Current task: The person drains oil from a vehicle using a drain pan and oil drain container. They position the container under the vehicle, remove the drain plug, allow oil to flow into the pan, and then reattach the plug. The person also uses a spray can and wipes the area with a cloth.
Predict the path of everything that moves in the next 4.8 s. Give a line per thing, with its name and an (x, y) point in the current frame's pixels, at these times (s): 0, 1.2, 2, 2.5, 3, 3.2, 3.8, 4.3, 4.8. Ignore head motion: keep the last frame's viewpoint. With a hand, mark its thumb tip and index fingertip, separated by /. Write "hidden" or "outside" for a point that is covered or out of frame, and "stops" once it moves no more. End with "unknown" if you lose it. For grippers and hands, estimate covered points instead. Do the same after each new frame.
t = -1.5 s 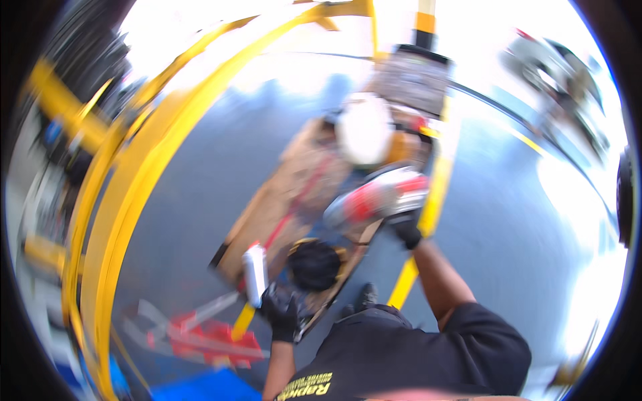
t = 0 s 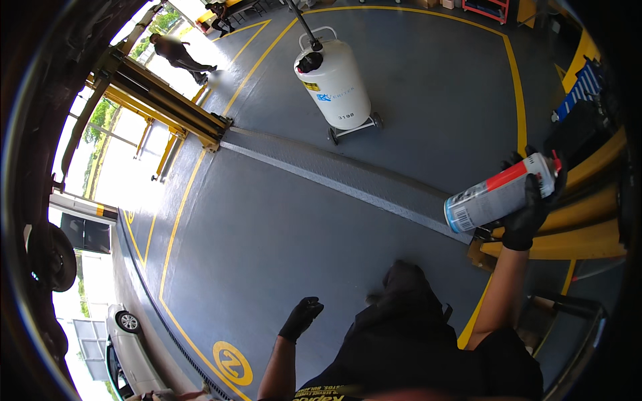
grey and red aerosol spray can: (500, 194) outside outside outside (183, 0) outside outside outside (300, 119)
left hand: (322, 311)/(320, 301) (262, 174)/(262, 179) (283, 199)/(285, 207) (266, 198)/(269, 204) (248, 194)/(251, 200) (246, 183)/(248, 190) (244, 148)/(245, 154) (248, 124)/(250, 129) (259, 109)/(260, 114)
right hand: (530, 177)/(554, 153) outside outside outside (213, 7)/outside (218, 3)/outside (221, 1)/outside (215, 3)/outside (318, 135)/(331, 120)

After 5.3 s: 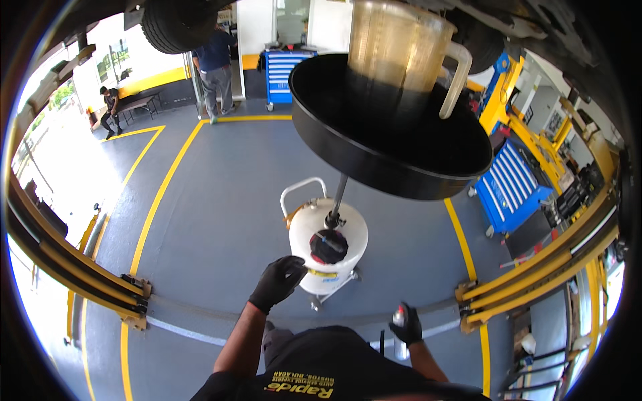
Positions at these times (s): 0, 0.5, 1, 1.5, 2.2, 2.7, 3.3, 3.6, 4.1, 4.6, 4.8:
grey and red aerosol spray can: (400, 331) (306, 272) (308, 198) (319, 202) stops
black and red cloth with thin screwdriver: (329, 246) (329, 246) (329, 246) (329, 246) (333, 246) (337, 247) (305, 291) (287, 299) (297, 283) (291, 262) (278, 270)
left hand: (304, 270)/(303, 265) (308, 297)/(316, 273) (316, 211)/(310, 197) (326, 216)/(326, 201) (324, 238)/(321, 224) (331, 241)/(326, 236) (302, 273)/(305, 282) (280, 289)/(291, 288) (284, 266)/(296, 268) (275, 253)/(281, 247) (266, 259)/(271, 254)
right hand: (391, 324)/(403, 302) (295, 277)/(326, 254) outside outside outside (332, 278)/(342, 261) (309, 277)/(310, 281) (280, 312)/(285, 297) (340, 285)/(342, 273) outside outside

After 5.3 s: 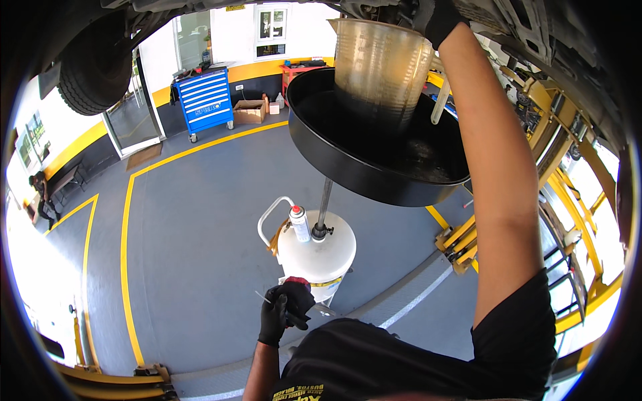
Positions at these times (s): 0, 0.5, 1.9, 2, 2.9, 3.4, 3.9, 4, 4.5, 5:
black and red cloth with thin screwdriver: (297, 299) (290, 298) (283, 304) (283, 303) (292, 307) (290, 309) (287, 310) (287, 308) (287, 310) (282, 312)
left hand: (284, 296)/(286, 290) (279, 294)/(281, 287) (272, 299)/(274, 293) (272, 300)/(273, 293) (282, 303)/(284, 296) (279, 306)/(280, 299) (276, 306)/(277, 300) stops
right hand: outside outside (459, 77)/(457, 65) (449, 79)/(445, 70) (449, 75)/(448, 62) outside outside outside outside outside

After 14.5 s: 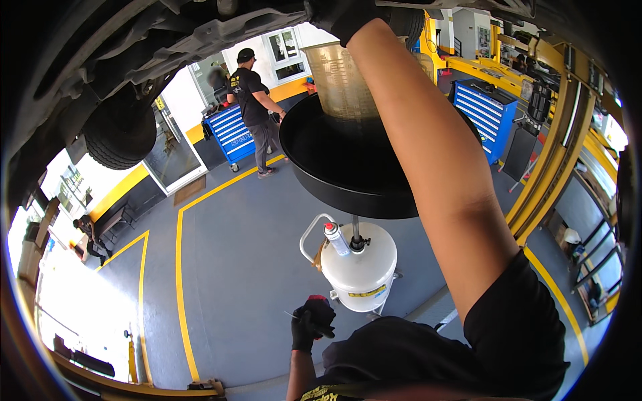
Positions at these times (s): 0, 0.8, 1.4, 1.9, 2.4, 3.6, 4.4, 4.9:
black and red cloth with thin screwdriver: (319, 316) (295, 310) (304, 308) stops
left hand: (307, 315)/(308, 310) (283, 303)/(287, 303) (292, 300)/(298, 302) stops

